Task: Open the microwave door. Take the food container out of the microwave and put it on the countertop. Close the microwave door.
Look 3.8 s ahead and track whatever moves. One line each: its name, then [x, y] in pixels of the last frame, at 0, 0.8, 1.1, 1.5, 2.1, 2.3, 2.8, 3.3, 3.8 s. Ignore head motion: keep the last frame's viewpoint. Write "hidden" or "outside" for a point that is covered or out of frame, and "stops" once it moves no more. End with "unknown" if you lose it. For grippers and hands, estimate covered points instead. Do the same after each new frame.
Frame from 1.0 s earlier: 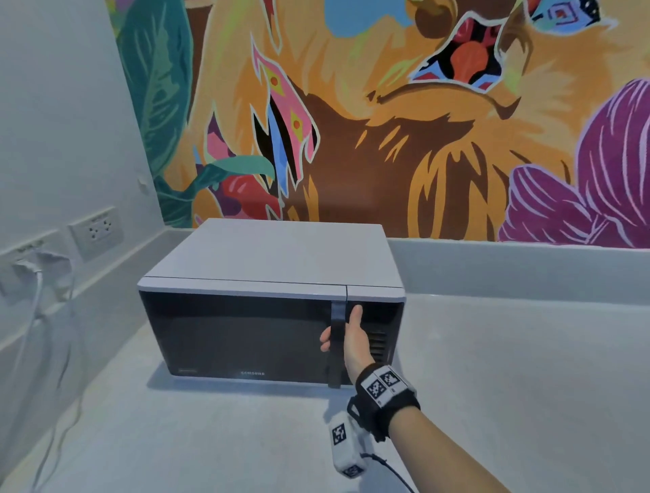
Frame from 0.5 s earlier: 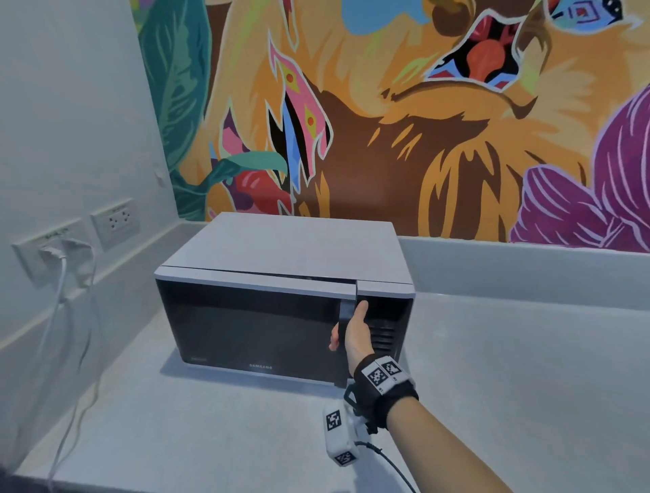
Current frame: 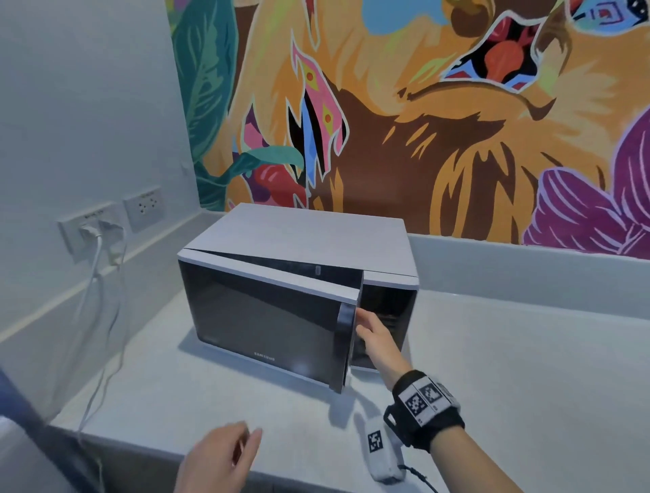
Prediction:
black microwave door: hidden [146, 367] [95, 388] [129, 357] stops
round translucent food container: hidden [284, 296] [284, 296] [284, 296] [282, 302] [280, 306] [416, 411] [527, 410] [528, 418]

